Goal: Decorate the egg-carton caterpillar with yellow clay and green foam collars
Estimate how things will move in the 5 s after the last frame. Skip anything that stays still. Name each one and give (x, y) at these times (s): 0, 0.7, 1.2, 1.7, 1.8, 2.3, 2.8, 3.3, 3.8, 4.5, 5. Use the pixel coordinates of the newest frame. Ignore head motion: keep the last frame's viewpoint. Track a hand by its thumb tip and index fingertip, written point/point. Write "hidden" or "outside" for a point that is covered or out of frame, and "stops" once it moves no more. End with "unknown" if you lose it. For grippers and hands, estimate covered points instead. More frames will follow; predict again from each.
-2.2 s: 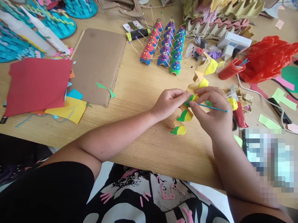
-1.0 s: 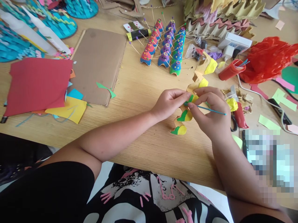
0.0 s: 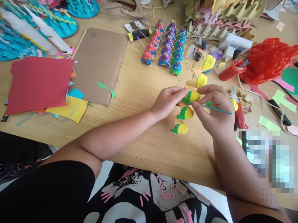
thin blue sculpting tool: (214, 108) (210, 109) (217, 107) (207, 108) (207, 108) (207, 108) (207, 110) (207, 112) (208, 111) (206, 106) (207, 106)
left hand: (192, 86)/(188, 97) (192, 84)/(187, 97) (189, 81)/(187, 92) (182, 85)/(187, 87) (182, 85)/(186, 87) (181, 87)/(187, 87) (182, 87)/(188, 87) (179, 87)/(188, 86) (180, 89)/(188, 89) stops
right hand: (192, 103)/(198, 106) (190, 103)/(197, 106) (199, 100)/(203, 103) (193, 105)/(197, 104) (191, 106)/(196, 105) (190, 105)/(196, 103) (192, 106)/(195, 106) (193, 105)/(196, 106) (191, 106)/(195, 106) (196, 105)/(196, 106) (197, 104)/(198, 106)

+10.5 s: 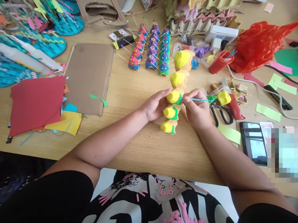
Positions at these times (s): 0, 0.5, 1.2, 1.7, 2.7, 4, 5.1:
left hand: (167, 85)/(176, 91) (170, 86)/(178, 94) (173, 89)/(179, 96) (171, 87)/(179, 95) (171, 87)/(179, 94) (165, 84)/(175, 87) (165, 84)/(174, 89)
right hand: (183, 98)/(187, 100) (185, 97)/(189, 100) (185, 97)/(190, 102) (185, 95)/(190, 102) (185, 96)/(190, 102) (182, 102)/(187, 101) (180, 99)/(177, 101)

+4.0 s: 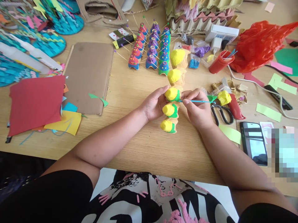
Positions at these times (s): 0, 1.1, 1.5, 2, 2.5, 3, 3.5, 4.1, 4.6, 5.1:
right hand: (183, 101)/(187, 101) (180, 99)/(177, 101) (181, 102)/(181, 102) (181, 101)/(184, 103) (181, 101)/(178, 101) (181, 99)/(179, 101) (184, 99)/(184, 102) (183, 99)/(185, 103) stops

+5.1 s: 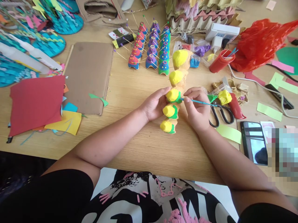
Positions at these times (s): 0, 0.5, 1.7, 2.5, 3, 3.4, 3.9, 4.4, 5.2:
right hand: (186, 98)/(187, 102) (182, 100)/(185, 104) (182, 103)/(185, 105) (181, 102)/(185, 105) (180, 101)/(184, 104) (181, 100)/(184, 103) (182, 101)/(185, 103) (179, 103)/(182, 105) (178, 103)/(182, 104)

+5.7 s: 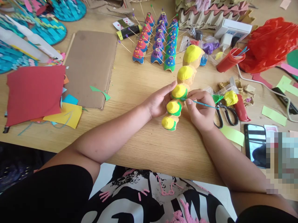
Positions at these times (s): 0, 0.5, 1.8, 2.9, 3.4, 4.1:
egg-carton strip with yellow and green clay: (180, 90) (181, 91) (186, 91) (190, 98) stops
thin blue sculpting tool: (201, 103) (200, 102) (203, 107) (206, 108) (210, 110) (204, 111)
left hand: (175, 79)/(184, 88) (174, 77)/(184, 89) (177, 83)/(187, 86) (184, 88)/(186, 96) (182, 87)/(187, 94) (184, 88)/(189, 96)
right hand: (186, 101)/(189, 102) (185, 102)/(189, 103) (187, 101)/(190, 103) (190, 106)/(198, 104) (193, 107)/(200, 109) (191, 106)/(195, 110)

